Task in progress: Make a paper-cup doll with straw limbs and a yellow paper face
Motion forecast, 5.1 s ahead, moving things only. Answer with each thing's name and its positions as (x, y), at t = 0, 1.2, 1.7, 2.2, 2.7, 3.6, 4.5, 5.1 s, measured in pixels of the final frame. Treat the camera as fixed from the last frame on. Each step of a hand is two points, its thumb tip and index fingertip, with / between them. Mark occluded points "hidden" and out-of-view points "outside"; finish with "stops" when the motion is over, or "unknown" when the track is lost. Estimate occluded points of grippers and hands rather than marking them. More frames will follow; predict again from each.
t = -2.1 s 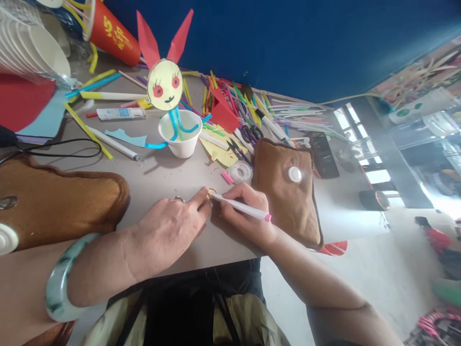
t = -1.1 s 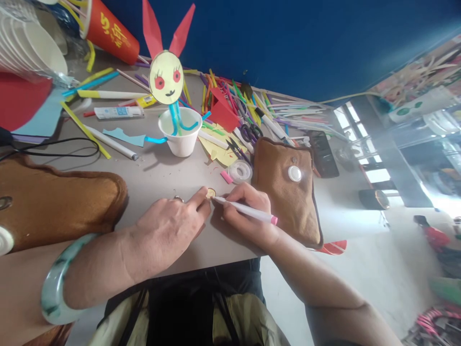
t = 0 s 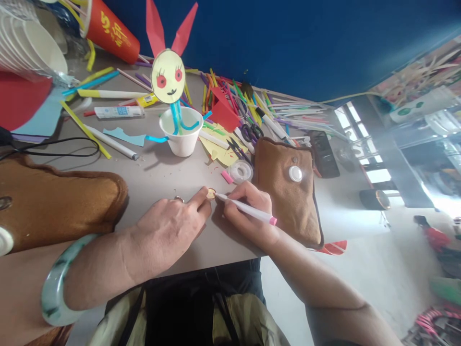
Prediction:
white marker with pink end: (246, 209) (242, 210) (242, 210) (243, 211) (244, 210) (243, 211) (252, 212) (247, 195)
right hand: (230, 201)/(231, 205) (225, 202)/(227, 207) (226, 202)/(229, 208) (226, 202)/(229, 207) (228, 200)/(231, 207) (225, 201)/(229, 208) (233, 202)/(236, 210) (233, 185)/(227, 181)

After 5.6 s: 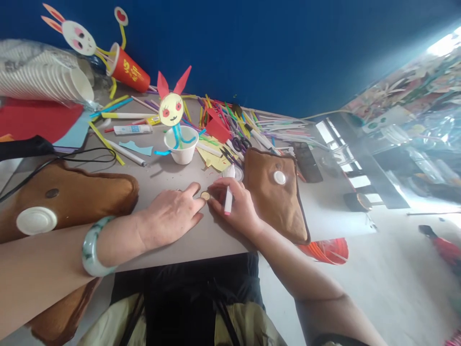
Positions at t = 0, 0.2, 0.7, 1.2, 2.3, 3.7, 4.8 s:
white marker with pink end: (230, 193) (228, 193) (226, 194) (226, 194) (225, 195) (223, 201) (222, 200)
small yellow paper disc: (205, 196) (204, 196) (203, 196) (204, 198) (203, 201) (187, 186) (198, 186)
left hand: (198, 208)/(199, 206) (197, 197)/(197, 197) (204, 196)/(200, 193) (203, 198)/(201, 194) (203, 195)/(199, 200) (184, 188)/(182, 189) (195, 190)/(195, 192)
right hand: (211, 199)/(215, 188) (210, 198)/(214, 189) (212, 200)/(213, 187) (212, 200)/(213, 188) (211, 202)/(212, 193) (212, 200)/(211, 202) (212, 200)/(209, 201)

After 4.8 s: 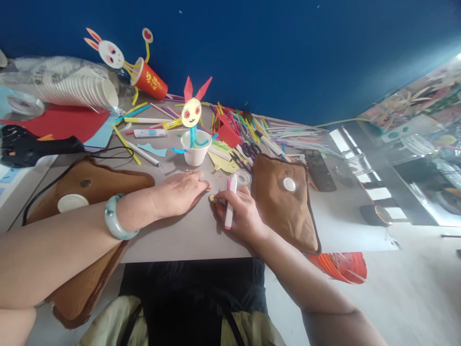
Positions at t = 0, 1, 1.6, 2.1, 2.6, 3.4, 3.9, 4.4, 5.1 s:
white marker with pink end: (230, 203) (231, 203) (232, 203) (232, 203) (232, 203) (247, 201) (243, 203) (241, 194) (238, 189)
small yellow paper disc: (207, 188) hidden (199, 202) hidden hidden hidden hidden hidden hidden
small yellow paper disc: (212, 198) (213, 199) (213, 198) (213, 199) (213, 198) (213, 198) (211, 196) (210, 189) (208, 185)
left hand: (204, 192)/(204, 193) (199, 200)/(196, 197) (198, 203)/(194, 200) (202, 204)/(197, 205) (210, 222)/(217, 218) (206, 227)/(209, 229) (201, 230)/(210, 225) (202, 217)/(213, 210) (201, 216)/(209, 210)
right hand: (220, 202)/(218, 203) (221, 202)/(219, 202) (220, 202)/(218, 202) (221, 202)/(218, 202) (223, 204)/(218, 201) (238, 193)/(228, 196) (227, 197)/(229, 197) (228, 190)/(230, 190) (224, 184)/(226, 187)

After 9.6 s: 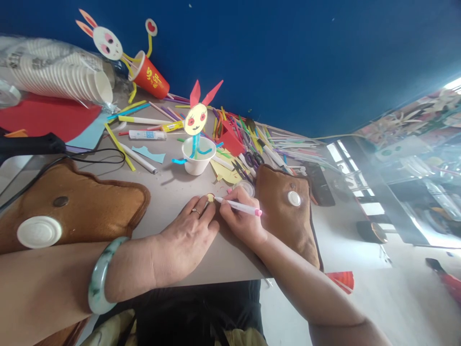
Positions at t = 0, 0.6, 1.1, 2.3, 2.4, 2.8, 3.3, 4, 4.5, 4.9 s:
left hand: (208, 233)/(209, 225) (208, 233)/(210, 224) (207, 232)/(210, 223) (206, 235)/(209, 222) (206, 235)/(209, 223) (207, 235)/(208, 223) (202, 233)/(204, 227) (194, 225)/(203, 224) stops

